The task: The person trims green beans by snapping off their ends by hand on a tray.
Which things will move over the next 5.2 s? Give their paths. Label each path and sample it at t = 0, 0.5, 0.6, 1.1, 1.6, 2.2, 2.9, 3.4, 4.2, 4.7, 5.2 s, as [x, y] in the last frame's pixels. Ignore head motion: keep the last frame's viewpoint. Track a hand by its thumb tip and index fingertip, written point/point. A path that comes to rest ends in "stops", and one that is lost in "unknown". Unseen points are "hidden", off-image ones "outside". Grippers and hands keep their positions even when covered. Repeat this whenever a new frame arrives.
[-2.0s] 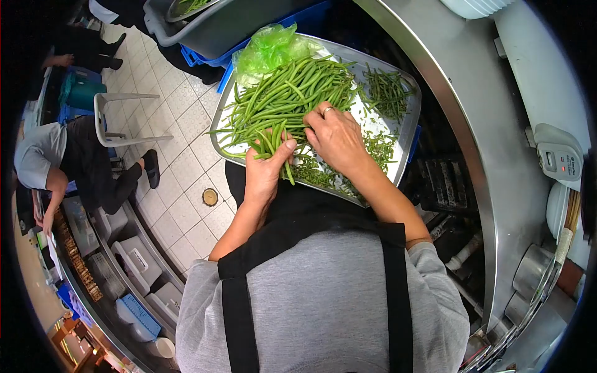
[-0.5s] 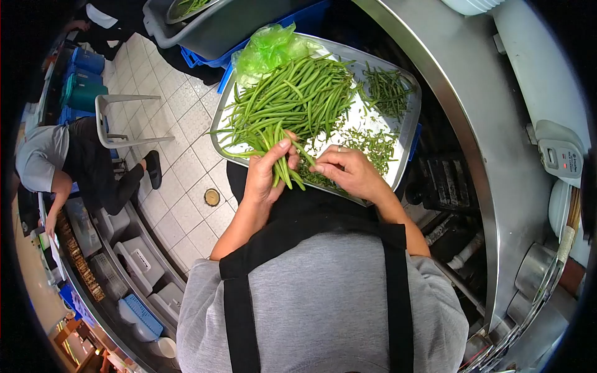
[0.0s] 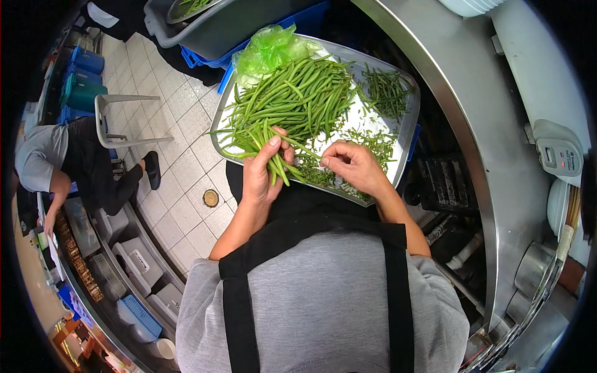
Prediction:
bunch of green beans: [271, 156] [260, 155] [263, 155] [301, 160] [307, 167] [290, 165] [272, 191] [256, 167] [212, 141] outside hidden
left hand: [274, 138]/[281, 131] [264, 137]/[273, 134] [263, 138]/[272, 135] [313, 162]/[314, 145] [320, 172]/[317, 166] [308, 150]/[304, 146] [295, 177]/[288, 167] [272, 149]/[270, 145] [213, 125]/[220, 127] outside [200, 13]/outside
right hand: [324, 161]/[325, 163] [324, 136]/[332, 138] [314, 135]/[323, 133] [334, 168]/[336, 164] [361, 146]/[358, 138] [347, 178]/[345, 174] [374, 156]/[363, 154] [423, 250]/[488, 208] [406, 176]/[417, 160] [384, 171]/[386, 165] [395, 174]/[396, 170]

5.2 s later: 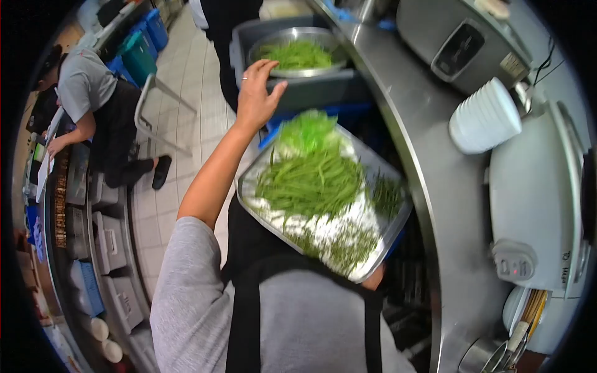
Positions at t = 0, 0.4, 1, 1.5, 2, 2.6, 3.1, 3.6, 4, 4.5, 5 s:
bunch of green beans: hidden hidden hidden hidden hidden hidden hidden [301, 230] [307, 225] [314, 240] [319, 238]
left hand: [285, 84]/[276, 62] [260, 201]/[259, 192] [292, 216]/[299, 207] [264, 206]/[268, 201] [296, 229]/[294, 226] [301, 232]/[297, 227] [301, 234]/[300, 231] [293, 234]/[294, 230] [290, 224]/[291, 218] [308, 241]/[310, 236] [313, 243]/[313, 238]
right hand: [371, 265]/[373, 262] [392, 242]/[389, 237] [319, 224]/[323, 223] [328, 231]/[330, 225] [308, 234]/[310, 221] [326, 240]/[329, 235] [318, 241]/[321, 237] [313, 237]/[317, 235] [330, 236]/[332, 234] [328, 243]/[328, 241] [334, 241]/[332, 237]

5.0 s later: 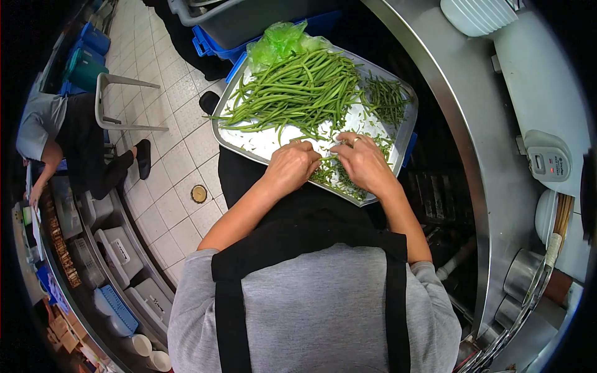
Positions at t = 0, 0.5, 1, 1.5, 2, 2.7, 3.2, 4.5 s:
bunch of green beans: [323, 158] [324, 151] [310, 139] [304, 144] [304, 147] [297, 141] [296, 151] [301, 142]
left hand: [317, 165]/[315, 160] [322, 157]/[319, 154] [307, 132]/[312, 132] [298, 139]/[305, 137] [302, 150]/[307, 141] [302, 131]/[305, 130] [309, 146]/[314, 143] [306, 132]/[313, 134]
right hand: [341, 156]/[338, 152] [333, 154]/[336, 156] [344, 147]/[339, 138] [335, 145]/[331, 149] [319, 151]/[321, 148] [318, 156]/[314, 153] [336, 139]/[330, 145] [327, 160]/[328, 163]

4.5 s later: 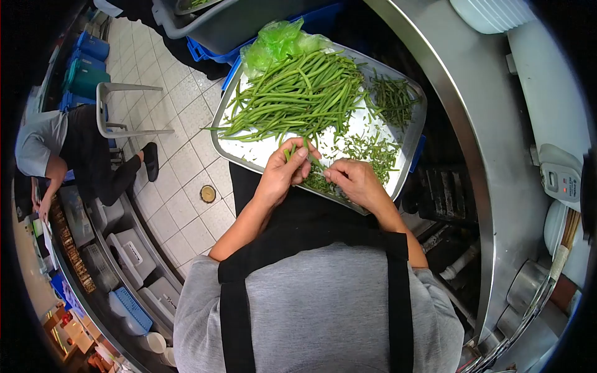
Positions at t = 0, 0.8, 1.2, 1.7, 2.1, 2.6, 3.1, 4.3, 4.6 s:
bunch of green beans: [300, 156] [329, 180] [329, 177] [297, 153] [290, 153] [291, 170] [270, 151] [282, 155] [287, 161]
left hand: [305, 146]/[312, 147] [317, 182]/[339, 163] [323, 181]/[332, 168] [304, 143]/[312, 146] [290, 140]/[300, 143] [298, 165]/[307, 163] [285, 151]/[285, 147] [294, 149]/[302, 152] [296, 156]/[303, 151]
right hand: [328, 173]/[330, 175] [347, 180]/[348, 173] [352, 169]/[352, 164] [342, 168]/[336, 160] [328, 173]/[325, 170] [335, 153]/[333, 156] [322, 168]/[325, 165] [332, 171]/[331, 173] [337, 160]/[332, 158]

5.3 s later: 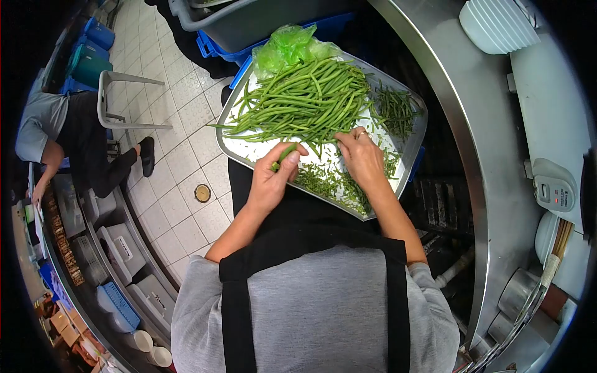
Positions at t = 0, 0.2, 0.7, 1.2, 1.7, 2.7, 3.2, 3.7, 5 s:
bunch of green beans: [285, 156] [299, 166] [318, 171] [322, 174] [301, 156] [292, 160] [328, 180] [303, 161] [315, 172]
left hand: [297, 154]/[305, 156] [311, 164]/[311, 157] [313, 180]/[321, 167] [323, 180]/[325, 171] [315, 158]/[318, 158] [312, 158]/[307, 159] [319, 186]/[333, 169] [318, 157]/[325, 161] [323, 175]/[330, 162]
right hand: [343, 145]/[339, 137] [335, 157]/[336, 152] [349, 169]/[348, 165] [341, 174]/[343, 171] [338, 172]/[335, 172] [350, 142]/[352, 134] [349, 180]/[353, 180] [348, 168]/[347, 163] [344, 184]/[348, 184]

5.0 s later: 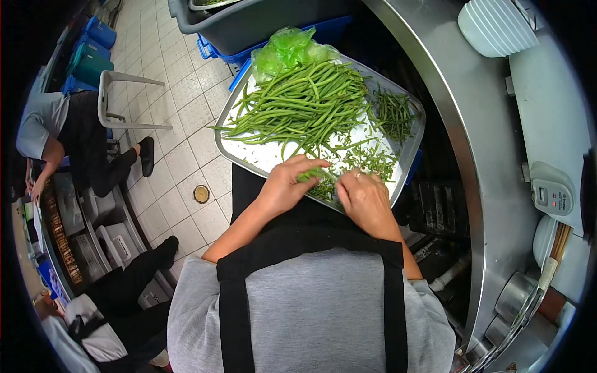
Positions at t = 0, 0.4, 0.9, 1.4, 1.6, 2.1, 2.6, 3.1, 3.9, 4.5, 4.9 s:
bunch of green beans: [312, 174] [321, 184] [318, 175] [302, 157] [302, 163] [290, 155] [305, 162] [326, 178] [319, 173] [307, 169] [280, 154]
left hand: [319, 177]/[326, 165] [324, 188]/[325, 179] [335, 178]/[335, 182] [321, 154]/[322, 157] [321, 160]/[323, 162] [309, 152]/[308, 156] [326, 164]/[326, 166] [319, 185]/[326, 173] [333, 178]/[333, 179] [327, 171]/[327, 166] [299, 151]/[297, 154]
right hand: [340, 187]/[345, 186] [344, 173]/[345, 171] [381, 155]/[379, 151] [335, 179]/[334, 178] [352, 166]/[349, 169] [372, 153]/[371, 146] [367, 157]/[368, 151] [356, 176]/[356, 169] [357, 167]/[353, 165] [341, 178]/[337, 184] [333, 156]/[334, 152]

